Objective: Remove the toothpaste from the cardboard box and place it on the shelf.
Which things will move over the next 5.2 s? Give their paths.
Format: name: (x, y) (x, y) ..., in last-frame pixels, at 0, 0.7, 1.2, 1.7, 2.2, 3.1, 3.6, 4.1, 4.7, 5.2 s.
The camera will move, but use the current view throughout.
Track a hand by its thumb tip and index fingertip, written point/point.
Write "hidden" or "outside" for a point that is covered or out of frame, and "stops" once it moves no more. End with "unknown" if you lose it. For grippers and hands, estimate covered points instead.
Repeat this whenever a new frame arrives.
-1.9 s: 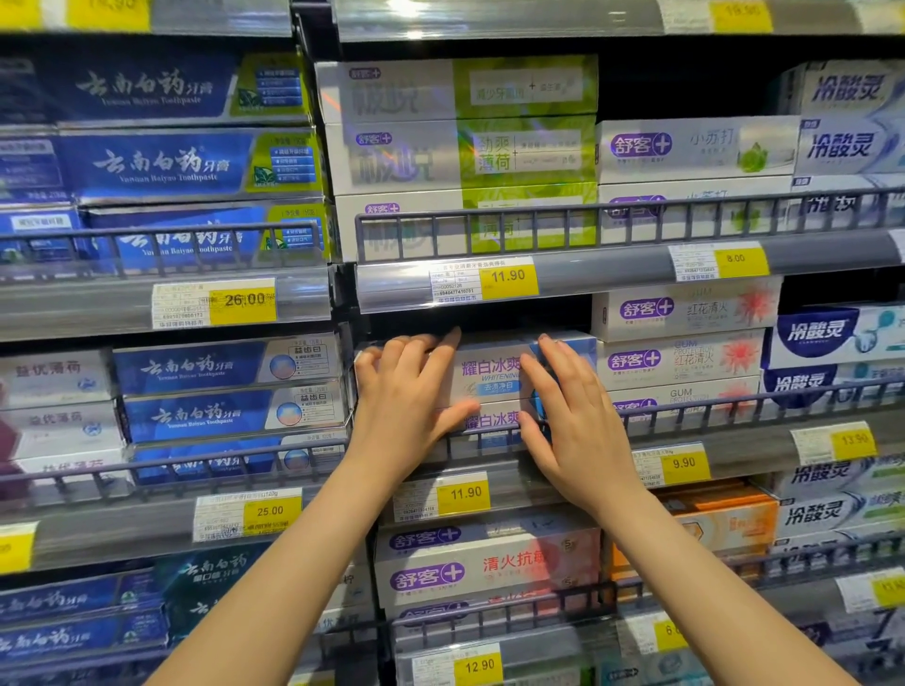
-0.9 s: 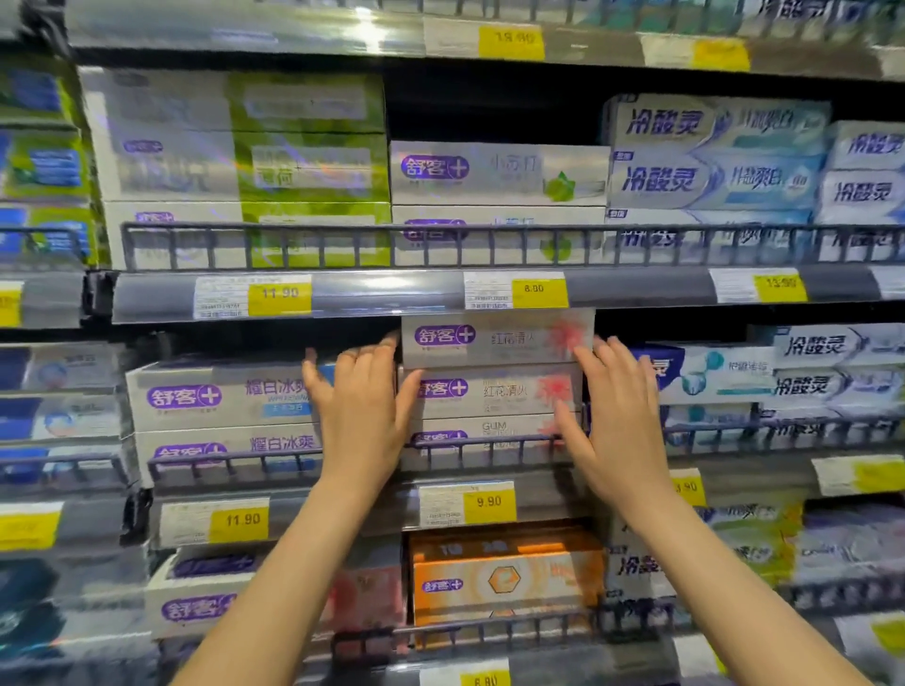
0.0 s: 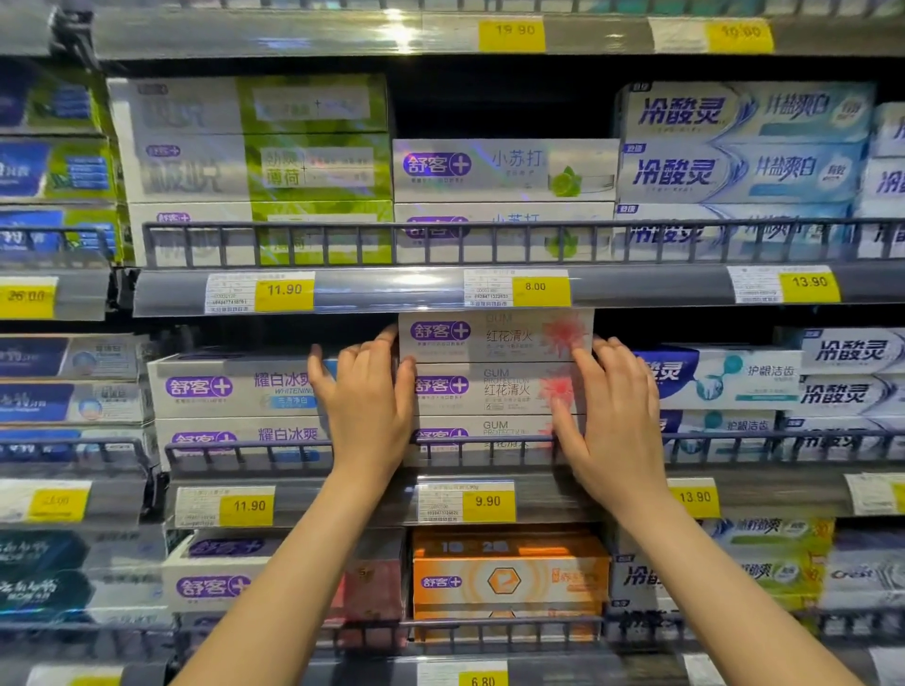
left hand: (407, 356)/(391, 335) (581, 414)/(591, 376) (688, 395)/(659, 339) (692, 395)/(658, 340) (788, 392)/(779, 338) (830, 365)/(797, 321) (900, 365)/(846, 313) (890, 358)/(825, 320) (894, 357)/(825, 323) outside/(837, 317)
right hand: (558, 393)/(579, 347) (702, 436)/(716, 383) (737, 437)/(741, 375) (734, 441)/(731, 383) (850, 436)/(847, 385) outside outside outside outside outside

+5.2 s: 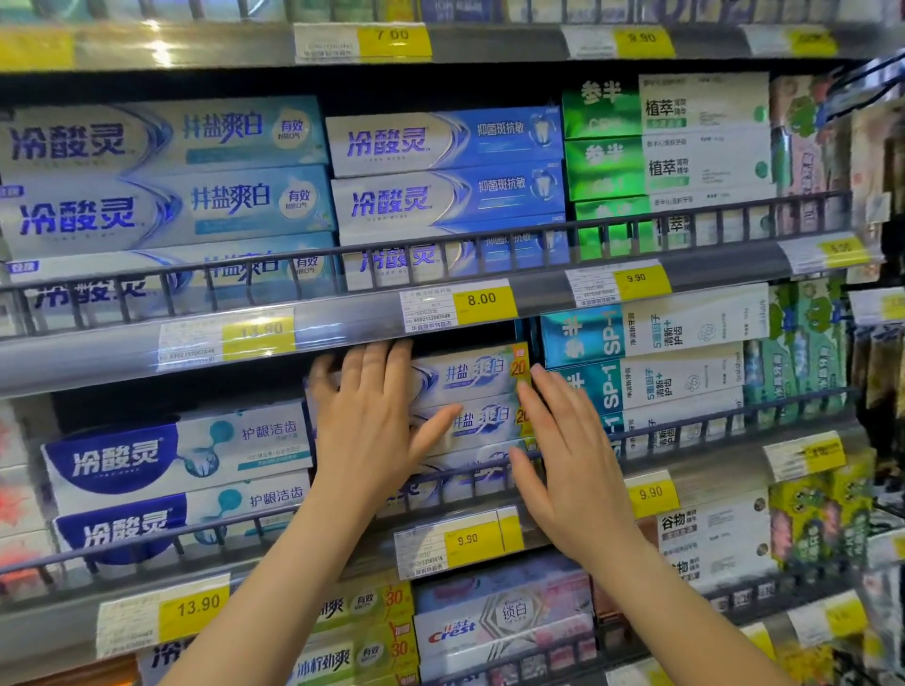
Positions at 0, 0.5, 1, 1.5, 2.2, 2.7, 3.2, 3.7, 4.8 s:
left hand: (452, 393)/(397, 348) (646, 375)/(620, 318) (620, 352)/(597, 307) (622, 375)/(581, 329) (595, 399)/(525, 373) (597, 384)/(531, 362) (564, 392)/(527, 371) (605, 463)/(575, 432) outside
right hand: (509, 438)/(519, 375) (707, 389)/(714, 335) (714, 378)/(713, 324) (759, 386)/(755, 348) (756, 385)/(738, 362) (752, 356)/(738, 326) (746, 356)/(735, 331) (769, 427)/(747, 388) outside

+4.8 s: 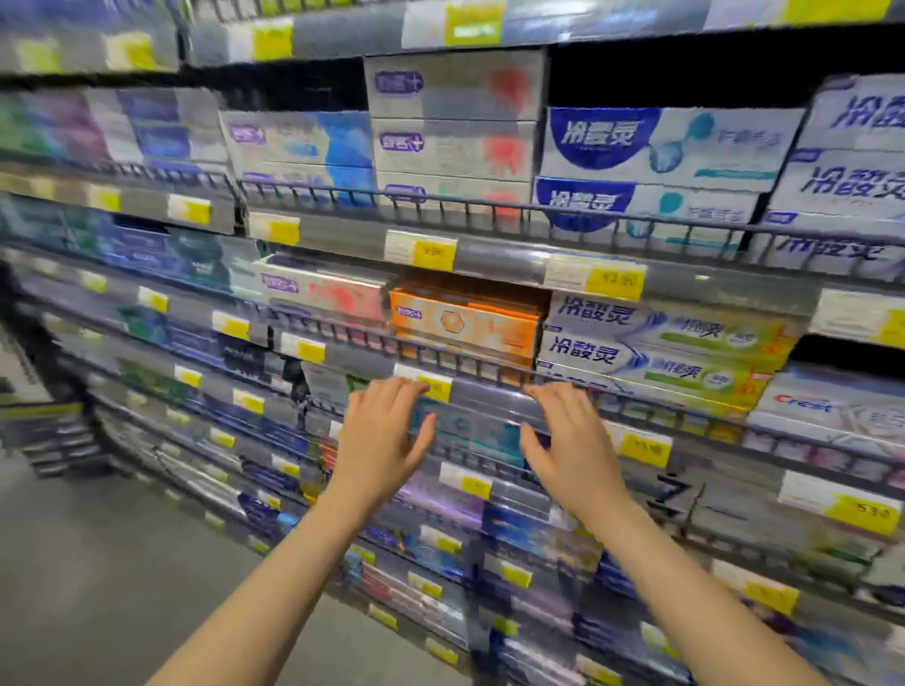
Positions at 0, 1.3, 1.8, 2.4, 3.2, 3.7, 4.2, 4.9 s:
left hand: (433, 411)/(424, 390) (427, 357)/(445, 314) (445, 335)/(443, 290) (439, 333)/(436, 289) (300, 299)/(290, 257) (309, 300)/(301, 266) (310, 300)/(303, 267) (232, 296)/(225, 270)
right hand: (524, 419)/(525, 387) (483, 371)/(484, 339) (486, 352)/(491, 308) (466, 352)/(477, 306) (334, 330)/(335, 296) (344, 334)/(344, 295) (344, 334)/(345, 295) (269, 329)/(280, 297)

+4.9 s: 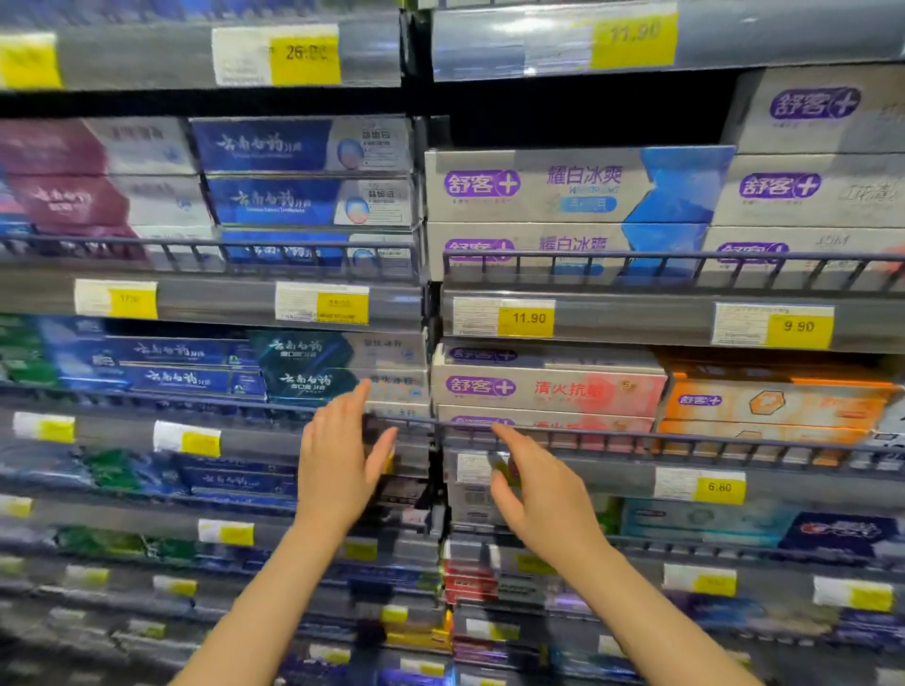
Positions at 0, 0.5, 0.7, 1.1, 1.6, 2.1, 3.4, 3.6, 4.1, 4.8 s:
left hand: (396, 421)/(365, 382) (295, 420)/(251, 371) (295, 422)/(254, 374) (289, 410)/(255, 370) (287, 379)/(251, 341) (249, 367)/(229, 341) (207, 371)/(195, 330) (206, 371)/(196, 329) (217, 394)/(231, 362) outside
right hand: (490, 464)/(486, 411) (378, 443)/(429, 386) (377, 432)/(431, 381) (380, 429)/(424, 379) (379, 401)/(422, 352) (345, 414)/(350, 366) (225, 361)/(240, 325) (223, 360)/(241, 321) (278, 405)/(289, 366) outside

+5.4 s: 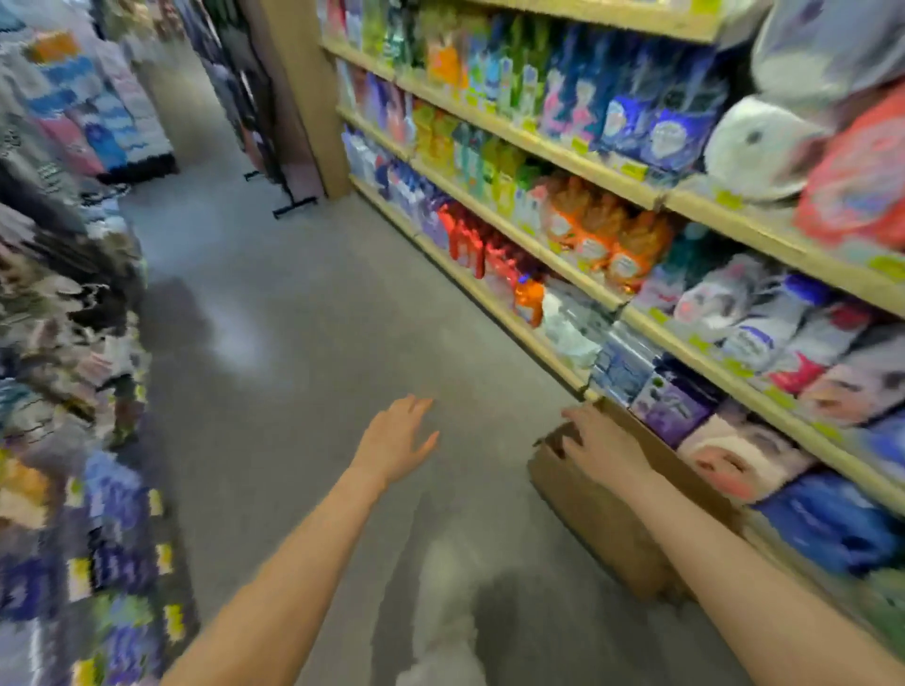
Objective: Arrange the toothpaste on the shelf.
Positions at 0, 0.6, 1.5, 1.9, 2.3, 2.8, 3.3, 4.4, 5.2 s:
open brown cardboard box: (633, 502) (633, 502) (635, 479) (633, 484) (698, 479) (830, 563) outside hidden hidden
left hand: (441, 432)/(429, 401) (606, 357)/(614, 332) (579, 431)/(585, 409) (574, 415)/(589, 404) (645, 373)/(669, 364) (801, 389)/(852, 387) outside unknown
right hand: (564, 431)/(557, 409) (757, 458)/(774, 440) (687, 528)/(715, 537) (705, 568)/(739, 545) (815, 628)/(850, 607) outside outside unknown

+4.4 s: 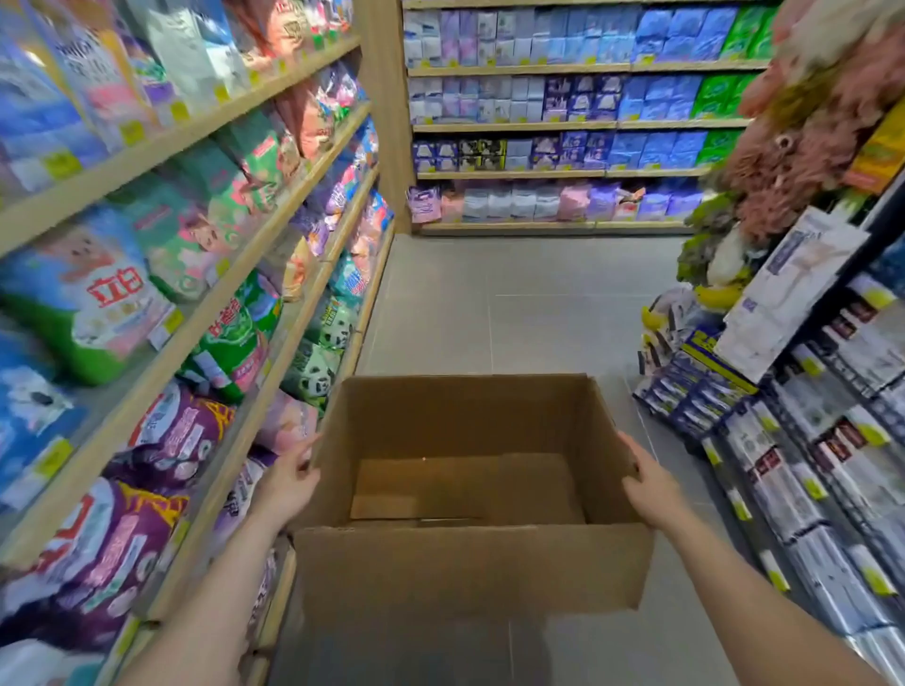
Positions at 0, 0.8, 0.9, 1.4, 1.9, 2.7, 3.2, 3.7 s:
open brown cardboard box: (471, 495) (509, 302) (510, 292) (491, 234) (480, 204) (454, 184) (445, 215) (442, 243)
left hand: (313, 474)/(319, 436) (419, 275)/(418, 260) (425, 264)/(424, 250) (424, 206)/(426, 198) (422, 184)/(424, 177) (408, 169)/(410, 166) (404, 206)/(406, 202) (409, 240)/(408, 236)
right hand: (627, 479)/(616, 432) (611, 277)/(605, 255) (608, 269)/(604, 249) (566, 218)/(565, 205) (538, 189)/(537, 180) (500, 171)/(500, 165) (484, 207)/(484, 202) (471, 241)/(478, 235)

